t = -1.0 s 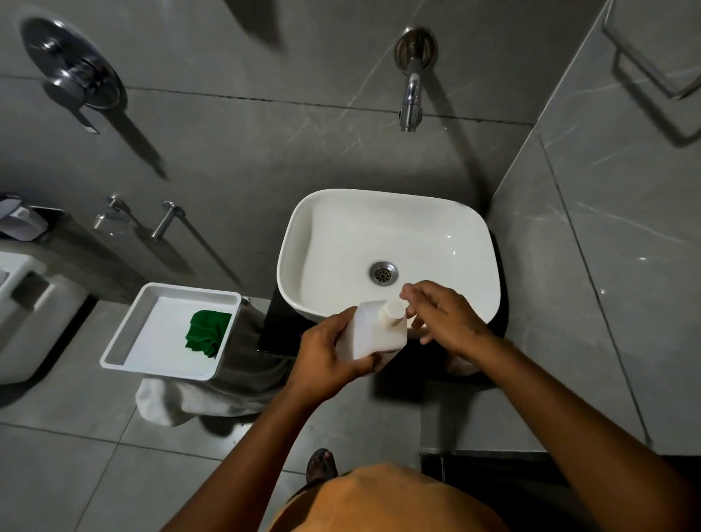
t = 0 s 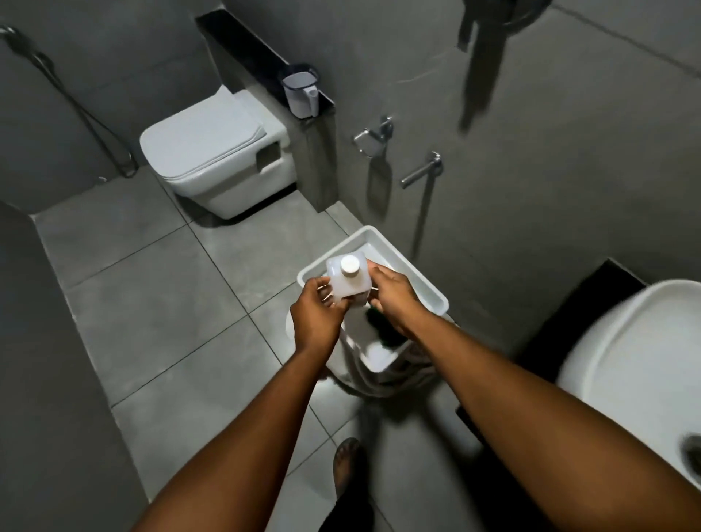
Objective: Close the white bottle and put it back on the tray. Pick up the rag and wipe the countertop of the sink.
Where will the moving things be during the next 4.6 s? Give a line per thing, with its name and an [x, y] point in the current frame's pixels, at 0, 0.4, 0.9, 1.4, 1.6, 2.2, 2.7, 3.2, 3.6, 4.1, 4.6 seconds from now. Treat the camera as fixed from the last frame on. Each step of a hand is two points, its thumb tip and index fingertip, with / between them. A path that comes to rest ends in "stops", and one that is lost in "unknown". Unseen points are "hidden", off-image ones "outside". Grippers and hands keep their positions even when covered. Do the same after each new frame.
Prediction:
white plastic bottle: [349, 279] [333, 272] stops
green rag: [384, 327] [384, 327] [384, 327] [390, 302] [419, 317] outside outside outside outside [501, 415] [549, 500]
left hand: [352, 300]/[333, 283] [332, 289]/[319, 278] [363, 338]/[357, 315] [365, 343]/[358, 312] [386, 351]/[381, 313] outside outside outside [617, 437]/[634, 393] [629, 433]/[645, 392] [637, 445]/[665, 398]
right hand: [366, 265]/[358, 265] [346, 263]/[337, 260] [375, 321]/[394, 295] [400, 318]/[394, 287] [425, 342]/[424, 303] outside outside outside outside [473, 409]/[498, 388] [525, 497]/[545, 472]

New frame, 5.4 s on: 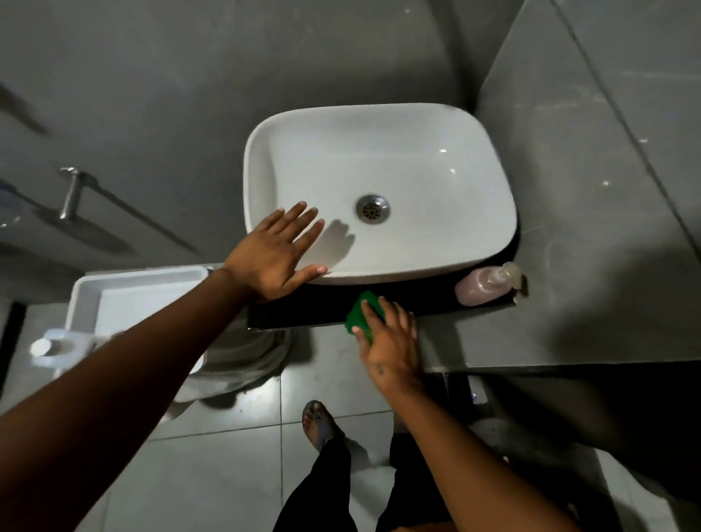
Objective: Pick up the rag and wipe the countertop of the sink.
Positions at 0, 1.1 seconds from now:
green rag: [369, 317] [154, 323]
left hand: [321, 265]/[316, 220] [164, 365]/[136, 358]
right hand: [359, 328]/[366, 303] [152, 336]/[145, 316]

